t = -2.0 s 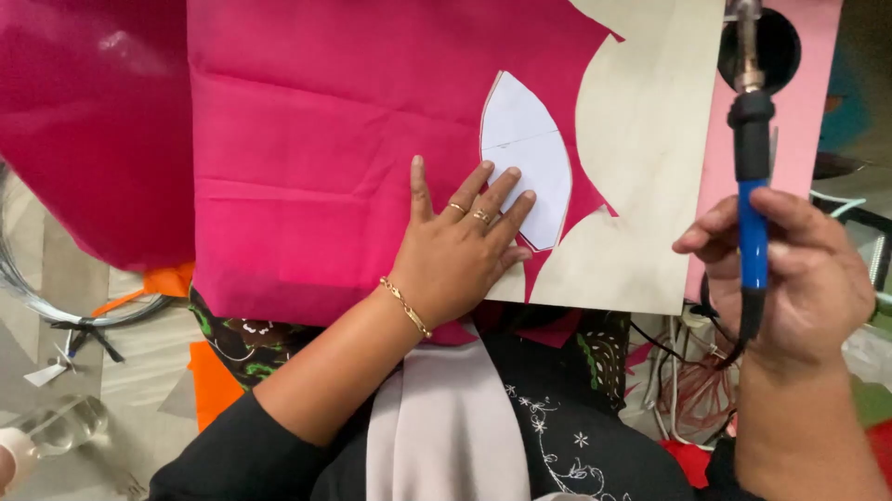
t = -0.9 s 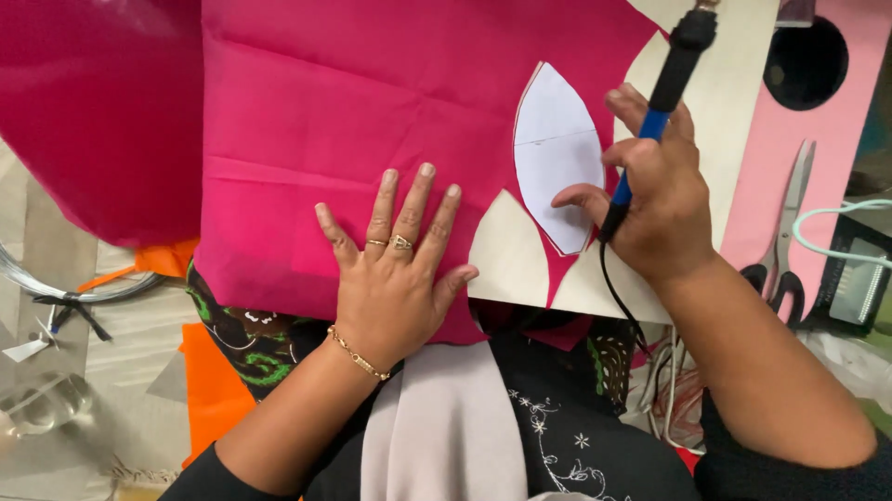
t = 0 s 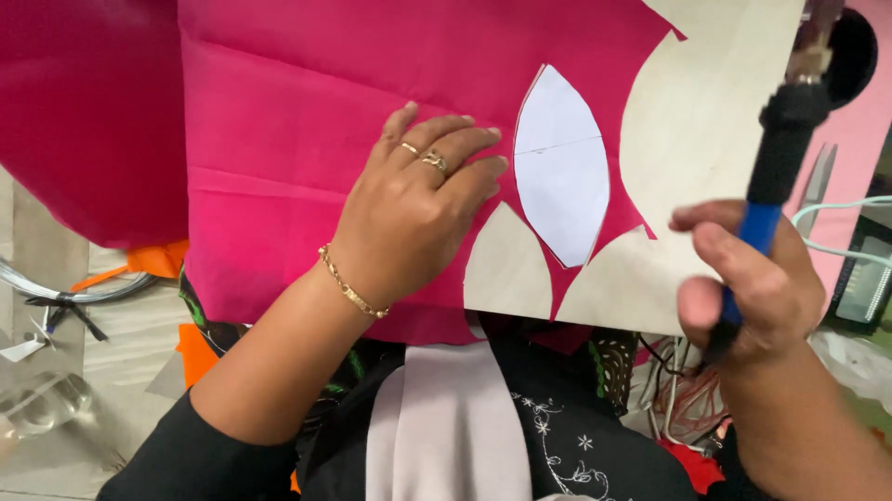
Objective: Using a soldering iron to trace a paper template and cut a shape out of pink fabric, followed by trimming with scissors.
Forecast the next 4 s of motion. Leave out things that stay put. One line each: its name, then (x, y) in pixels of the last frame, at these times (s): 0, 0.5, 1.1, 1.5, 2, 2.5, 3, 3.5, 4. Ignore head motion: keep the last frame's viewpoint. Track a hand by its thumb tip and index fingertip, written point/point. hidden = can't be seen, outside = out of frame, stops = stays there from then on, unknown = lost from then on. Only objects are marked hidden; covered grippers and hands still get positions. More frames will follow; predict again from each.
blue and black soldering iron: (775, 174) (785, 353) (610, 335) (593, 315) (588, 312) (600, 306) (600, 296) (609, 298) (615, 304)
left hand: (488, 174)/(495, 170) (523, 201)/(545, 140) (515, 194)/(550, 127) (513, 189)/(561, 113) (517, 168)/(569, 108) (508, 165)/(576, 102) (507, 160)/(570, 107) (502, 164)/(577, 98) (505, 161)/(577, 97)
right hand: (689, 310)/(703, 238) (810, 405)/(769, 357) (612, 374)/(640, 342) (584, 326)/(613, 325) (590, 317)/(616, 313) (615, 326)/(617, 376) (598, 332)/(622, 322) (607, 339)/(641, 330) (615, 345)/(653, 335)

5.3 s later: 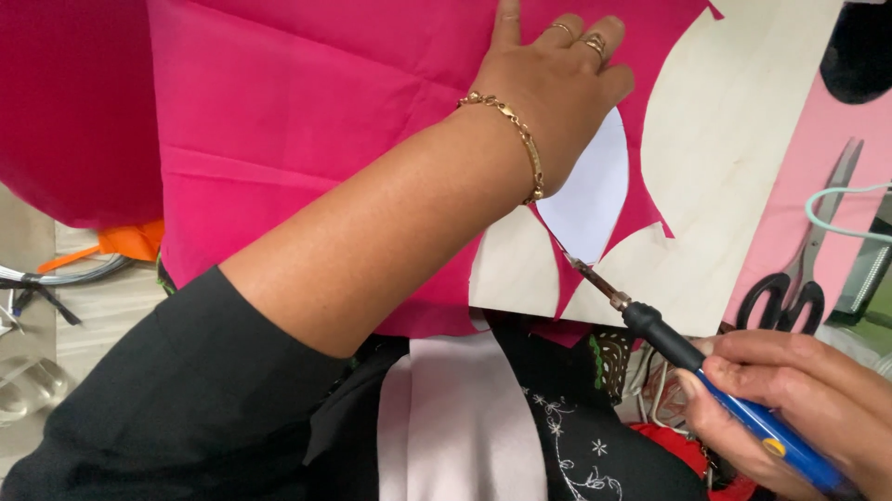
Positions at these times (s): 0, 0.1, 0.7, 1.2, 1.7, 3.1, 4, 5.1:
blue and black soldering iron: (676, 349) (691, 353) (763, 132) (709, 114) (703, 115) outside (867, 13) (867, 13)
white petal-shaped paper template: (591, 174) (591, 174) (591, 174) (591, 174) (591, 174) (591, 174) (652, 396) (493, 184)
large pink fabric sheet: (252, 122) (252, 122) (252, 122) (266, 116) (253, 131) (257, 61) stops
left hand: (525, 158)/(615, 82) (531, 151)/(613, 82) (550, 176)/(630, 33) (547, 207)/(520, 61) (497, 209)/(511, 132) (496, 189)/(503, 112) (479, 210)/(492, 140) (458, 163)/(450, 139)
right hand: (676, 397)/(714, 385) (695, 390)/(730, 369) (619, 186)/(706, 171) (586, 183)/(663, 166) (590, 175)/(660, 168) (862, 115)/(861, 57) (641, 385)/(654, 377) outside

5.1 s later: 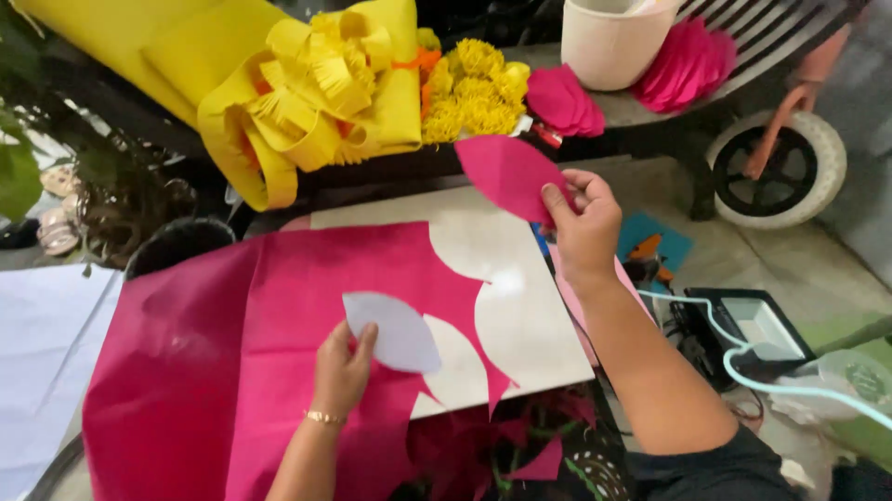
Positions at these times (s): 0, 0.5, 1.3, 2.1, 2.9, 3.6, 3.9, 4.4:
white petal-shaped paper template: (393, 333) (401, 358) (464, 310) (434, 313) stops
pink fabric petal: (513, 177) (562, 73) hidden hidden hidden hidden hidden hidden
left hand: (372, 328)/(371, 325) (376, 345)/(372, 324) (373, 384)/(374, 364) (422, 334)/(416, 302) (421, 336)/(414, 305) (421, 334)/(415, 304) (422, 334)/(415, 306) (392, 295)/(391, 272)
right hand: (547, 186)/(559, 178) (576, 78)/(601, 68) (478, 325)/(486, 288) (449, 317)/(443, 292) (466, 324)/(464, 314) (452, 341)/(448, 335) (451, 344)/(449, 339) (450, 344)/(449, 344)

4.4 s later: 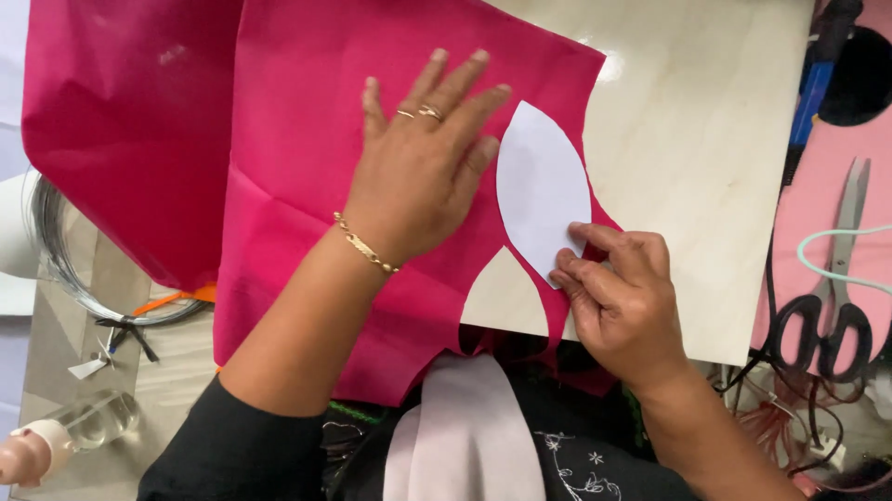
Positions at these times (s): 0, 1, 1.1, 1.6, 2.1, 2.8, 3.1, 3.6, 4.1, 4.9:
blue and black soldering iron: (824, 56) (824, 56) (824, 56) (874, 79) (834, 237) (708, 132) (667, 139) (642, 144) (635, 141) (642, 145)
left hand: (493, 145)/(504, 92) (534, 217)/(542, 137) (534, 216)/(543, 136) (533, 214)/(541, 136) (534, 214)/(539, 131) (527, 230)/(537, 137) (531, 215)/(540, 132) (529, 183)/(540, 132) stops
right hand: (557, 265)/(558, 265) (836, 121)/(863, 111) (810, 107)/(853, 101) (869, 142)/(846, 106) (751, 362)/(774, 316) (693, 193)/(744, 160) (663, 170)/(721, 172) (644, 173)/(694, 176) (637, 175)/(684, 171) (650, 175)/(688, 169)

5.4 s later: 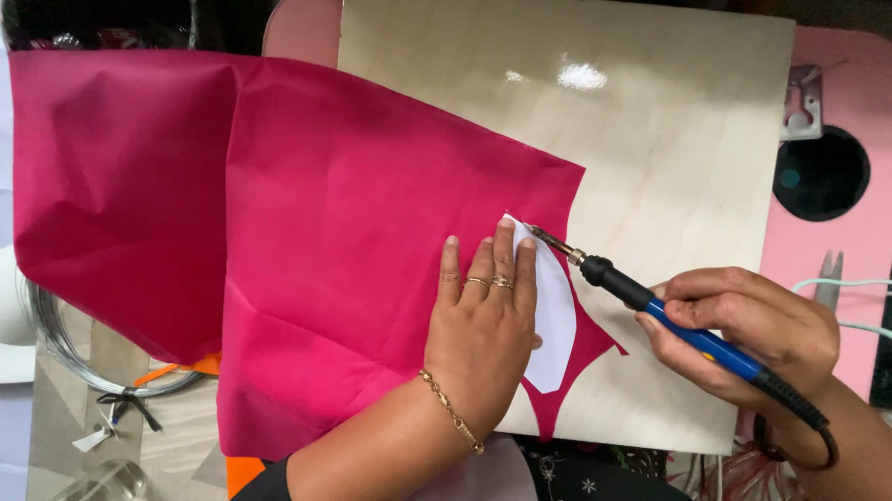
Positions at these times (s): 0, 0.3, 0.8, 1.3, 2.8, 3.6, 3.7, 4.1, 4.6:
blue and black soldering iron: (631, 292) (639, 298) (649, 306) (660, 325) (668, 372) (661, 393) (662, 398) (661, 416) (657, 431)
left hand: (534, 343)/(527, 242) (533, 345)/(527, 242) (531, 343)/(529, 240) (528, 341)/(528, 242) (530, 336)/(553, 264) (543, 355)/(563, 281) (544, 355)/(568, 284) (540, 358)/(567, 287) (544, 368)/(566, 288)
right hand: (643, 319)/(676, 320) (649, 327)/(685, 323) (662, 338)/(696, 338) (668, 362)/(708, 355) (678, 390)/(712, 407) (669, 413)/(693, 430) (667, 417)/(695, 435) (666, 435)/(694, 453) (654, 451)/(684, 470)

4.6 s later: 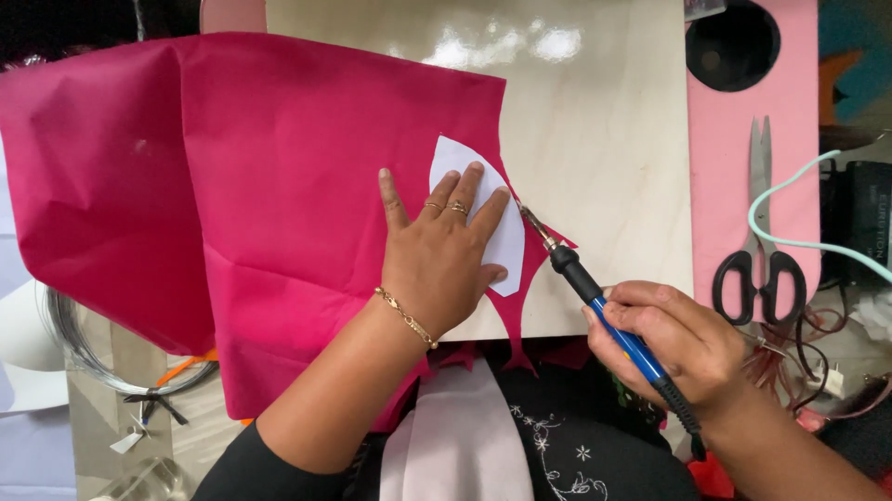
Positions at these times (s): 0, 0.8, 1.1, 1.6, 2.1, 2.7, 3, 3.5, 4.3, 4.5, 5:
blue and black soldering iron: (585, 287) (585, 321) (582, 329) (576, 342) (568, 356) (561, 369) (559, 376) (556, 390) (547, 406) (545, 410) (542, 416)
right hand: (587, 307)/(612, 314) (582, 339)/(607, 350) (582, 347)/(605, 361) (579, 359)/(596, 379) (571, 374)/(584, 391) (564, 387)/(580, 404) (562, 395)/(575, 412) (555, 408)/(576, 426) (545, 430)/(564, 444) (543, 436)/(562, 450) (540, 441)/(559, 457)

